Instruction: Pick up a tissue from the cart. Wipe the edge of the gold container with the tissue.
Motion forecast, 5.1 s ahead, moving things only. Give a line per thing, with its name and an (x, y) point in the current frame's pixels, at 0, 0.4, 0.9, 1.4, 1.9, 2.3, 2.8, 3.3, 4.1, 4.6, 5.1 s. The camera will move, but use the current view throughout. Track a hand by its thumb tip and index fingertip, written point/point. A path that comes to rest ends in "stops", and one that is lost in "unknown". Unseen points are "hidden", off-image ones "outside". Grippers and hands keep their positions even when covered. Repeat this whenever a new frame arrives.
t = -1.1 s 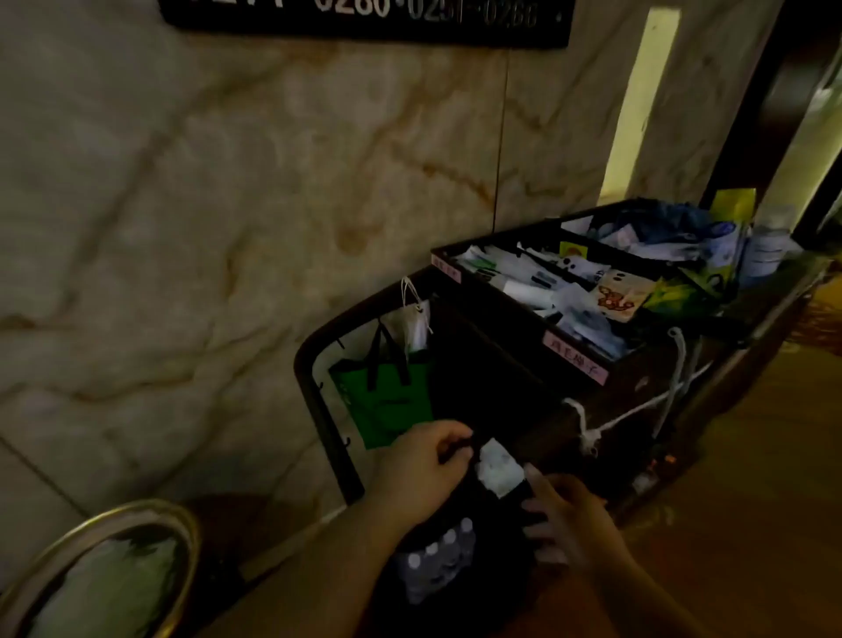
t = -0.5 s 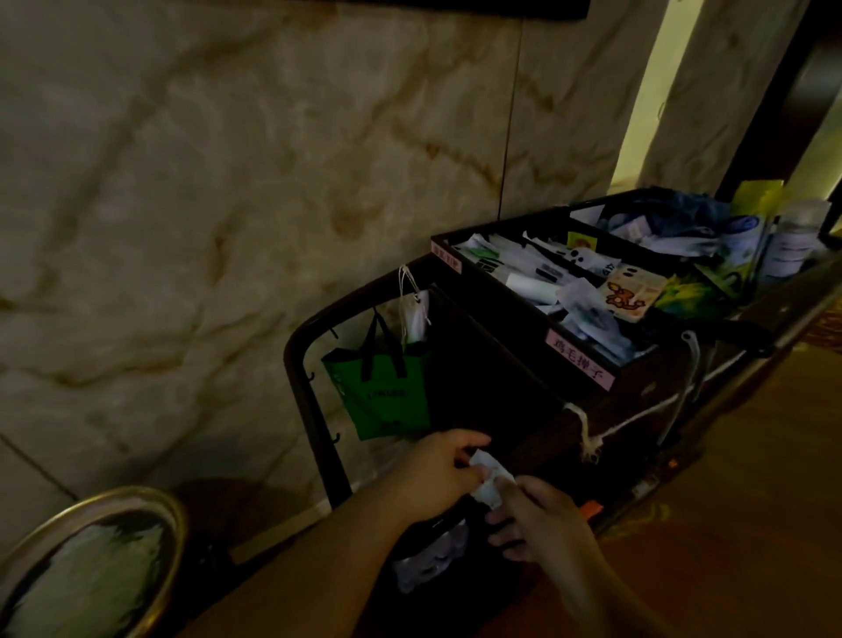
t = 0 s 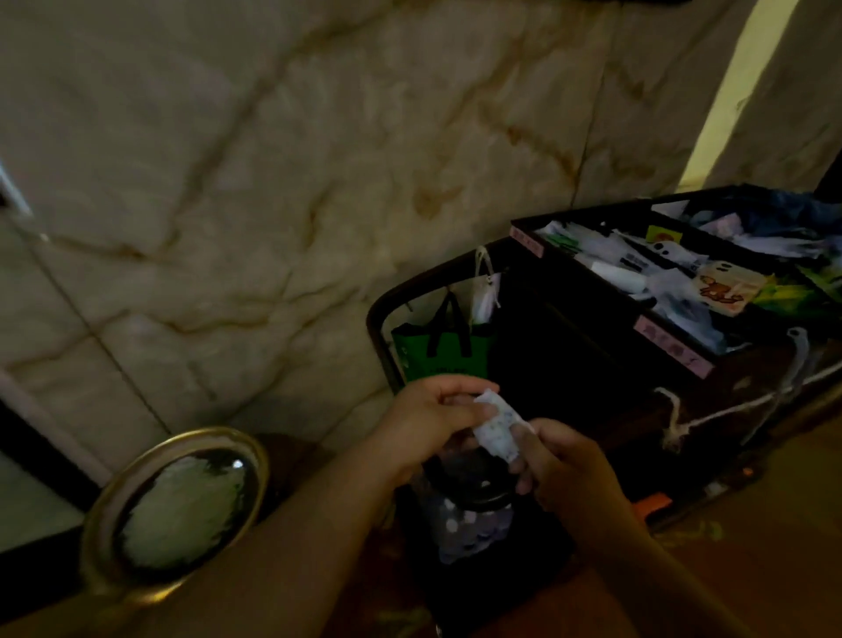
small white tissue: (500, 426) (221, 482) (22, 564) (85, 591) (103, 606) (101, 608) (100, 621) (117, 608) (96, 611) (131, 609) (139, 608)
left hand: (492, 410)/(499, 393) (210, 464)/(212, 439) (19, 545)/(23, 527) (88, 563)/(101, 552) (112, 581)/(123, 572) (117, 581)/(123, 571) (106, 582)/(114, 567) outside/(94, 599) outside/(95, 596) outside/(104, 589) outside/(108, 587)
right hand: (517, 424)/(513, 464) (248, 479)/(231, 530) (40, 558)/(35, 609) (89, 602)/(67, 624) (98, 618)/outside outside (104, 607)/(123, 590) (123, 598)/(128, 588) (98, 597)/(102, 586) (136, 602)/(139, 587) (141, 595)/(147, 588)

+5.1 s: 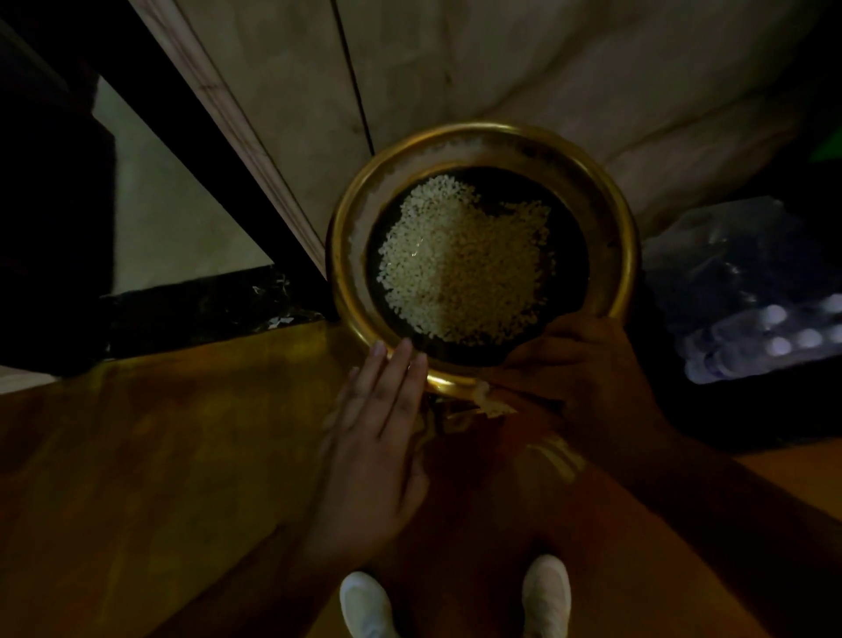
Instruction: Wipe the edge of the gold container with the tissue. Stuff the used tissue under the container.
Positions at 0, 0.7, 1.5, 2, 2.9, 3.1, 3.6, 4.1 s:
small white tissue: (491, 400) (419, 393) (555, 385) (555, 382) (522, 394) (532, 387) (559, 441) (474, 389)
left hand: (420, 468)/(422, 356) (410, 461)/(406, 353) (400, 437)/(414, 356) (406, 414)/(416, 358) (412, 405)/(419, 360) (420, 394)/(420, 360) (409, 386)/(415, 370) (410, 386)/(415, 367)
right hand: (499, 383)/(486, 369) (413, 366)/(418, 365) (564, 364)/(539, 346) (563, 363)/(542, 351) (528, 395)/(517, 369) (540, 388)/(530, 360) (567, 441)/(558, 427) (478, 382)/(473, 378)

